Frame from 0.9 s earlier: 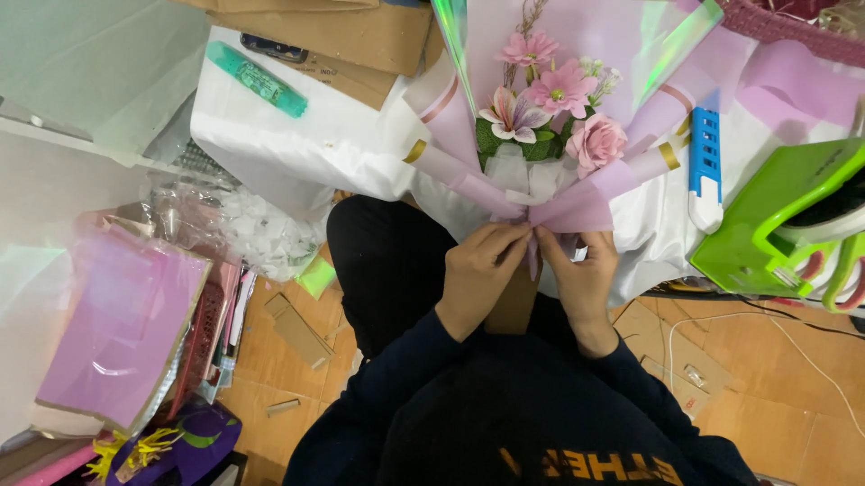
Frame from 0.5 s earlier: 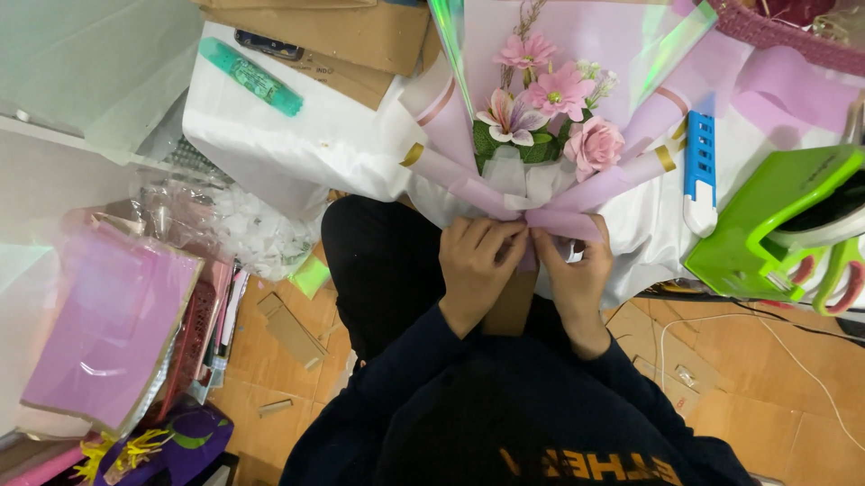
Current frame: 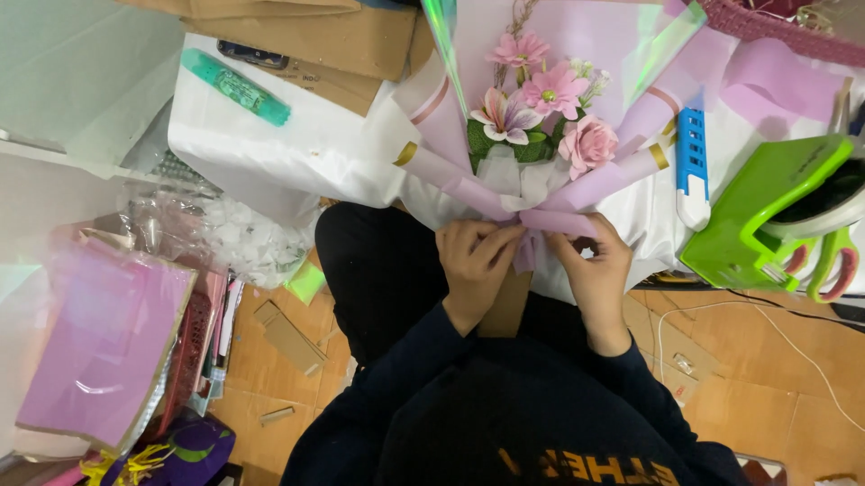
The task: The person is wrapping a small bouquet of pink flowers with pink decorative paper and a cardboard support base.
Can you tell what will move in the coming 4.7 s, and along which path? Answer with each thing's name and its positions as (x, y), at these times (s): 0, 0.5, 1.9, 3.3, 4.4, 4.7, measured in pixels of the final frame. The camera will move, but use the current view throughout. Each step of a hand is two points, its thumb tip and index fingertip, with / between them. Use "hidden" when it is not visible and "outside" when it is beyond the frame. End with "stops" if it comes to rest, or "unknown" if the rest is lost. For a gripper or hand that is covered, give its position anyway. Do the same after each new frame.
pink flower bouquet with pink wrapping paper and cardboard base: (532, 143) (532, 138) (545, 111) (542, 116) (549, 111) (551, 111)
left hand: (514, 225)/(520, 228) (527, 221)/(524, 218) (519, 198)/(538, 193) (522, 194)/(538, 198) (531, 197)/(546, 199) (536, 196)/(552, 193)
right hand: (550, 228)/(556, 222) (548, 216)/(552, 221) (586, 169)/(589, 166) (573, 215)/(595, 206) (562, 212)/(562, 208) (561, 211)/(559, 198)

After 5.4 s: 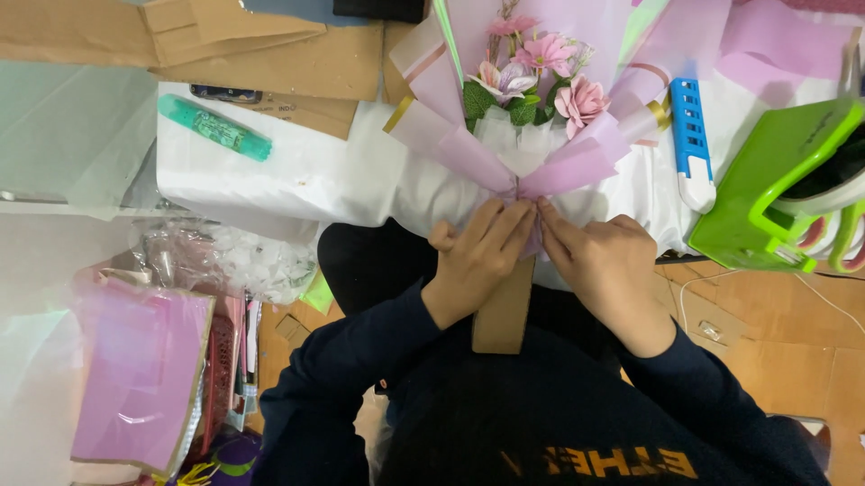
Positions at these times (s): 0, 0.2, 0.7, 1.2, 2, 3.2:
pink flower bouquet with pink wrapping paper and cardboard base: (524, 121) (528, 124) (525, 124) (521, 123) (509, 137) (514, 137)
left hand: (518, 216)/(536, 210) (513, 222)/(529, 214) (518, 228)/(530, 217) (515, 219)/(533, 204) (522, 224)/(533, 216) (533, 233)/(539, 213)
right hand: (549, 232)/(547, 210) (548, 232)/(543, 211) (562, 234)/(547, 205) (561, 236)/(549, 201) (804, 233)/(788, 237) (737, 269)/(702, 274)

